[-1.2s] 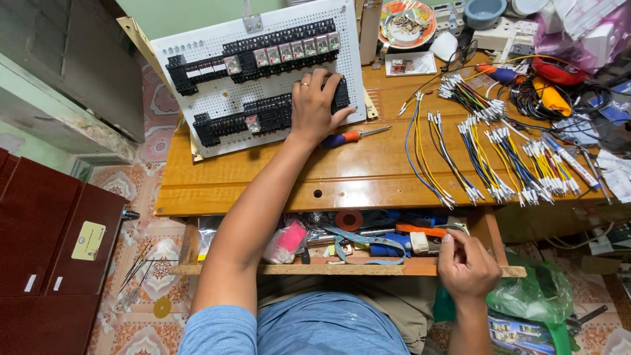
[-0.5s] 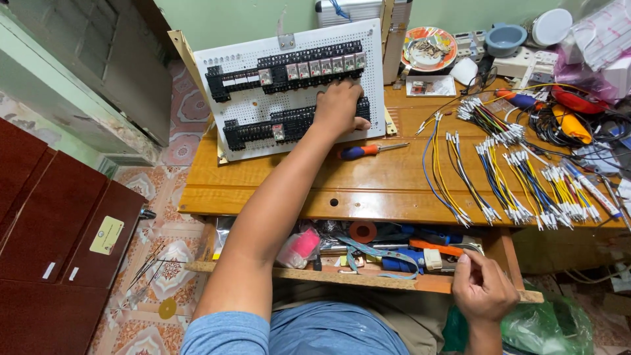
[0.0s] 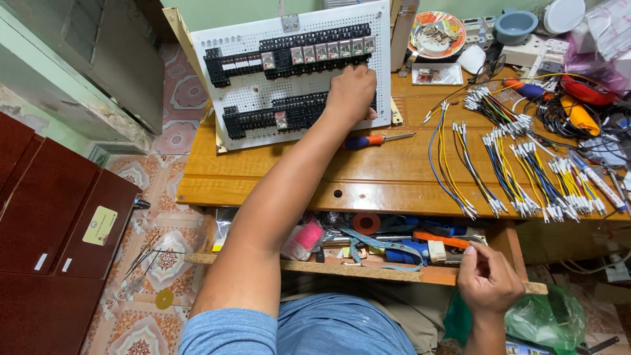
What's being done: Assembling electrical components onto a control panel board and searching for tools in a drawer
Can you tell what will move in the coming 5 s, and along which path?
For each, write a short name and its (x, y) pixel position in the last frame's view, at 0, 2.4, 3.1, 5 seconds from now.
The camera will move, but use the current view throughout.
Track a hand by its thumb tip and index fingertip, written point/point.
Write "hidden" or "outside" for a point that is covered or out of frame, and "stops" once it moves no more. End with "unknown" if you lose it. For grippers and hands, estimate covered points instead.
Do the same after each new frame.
blue and orange screwdriver: (376, 140) (376, 140) (369, 140) (292, 188)
left hand: (369, 118)/(367, 83) (295, 201)/(295, 182) (293, 204)/(293, 191) (253, 168)/(264, 168)
right hand: (473, 247)/(472, 244) outside (362, 147)/(353, 128) outside

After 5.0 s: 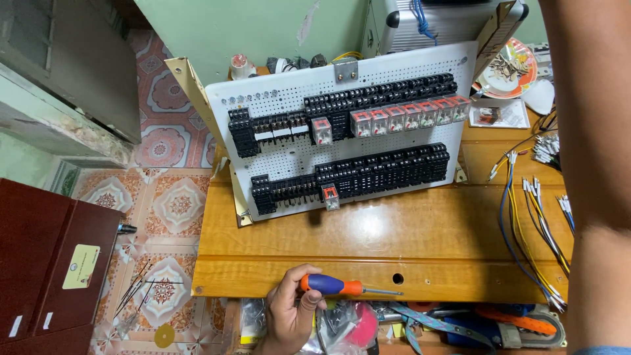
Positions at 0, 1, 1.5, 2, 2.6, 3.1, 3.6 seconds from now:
blue and orange screwdriver: (350, 288) (349, 289) (348, 290) (351, 288) (462, 338) outside outside
left hand: (314, 290)/(318, 272) (312, 293)/(318, 272) (311, 292)/(315, 273) (313, 292)/(318, 273) outside/(471, 346) (543, 263)/(548, 243) (547, 222)/(549, 207)
right hand: (470, 29)/(487, 21) (476, 54)/(495, 61) unknown

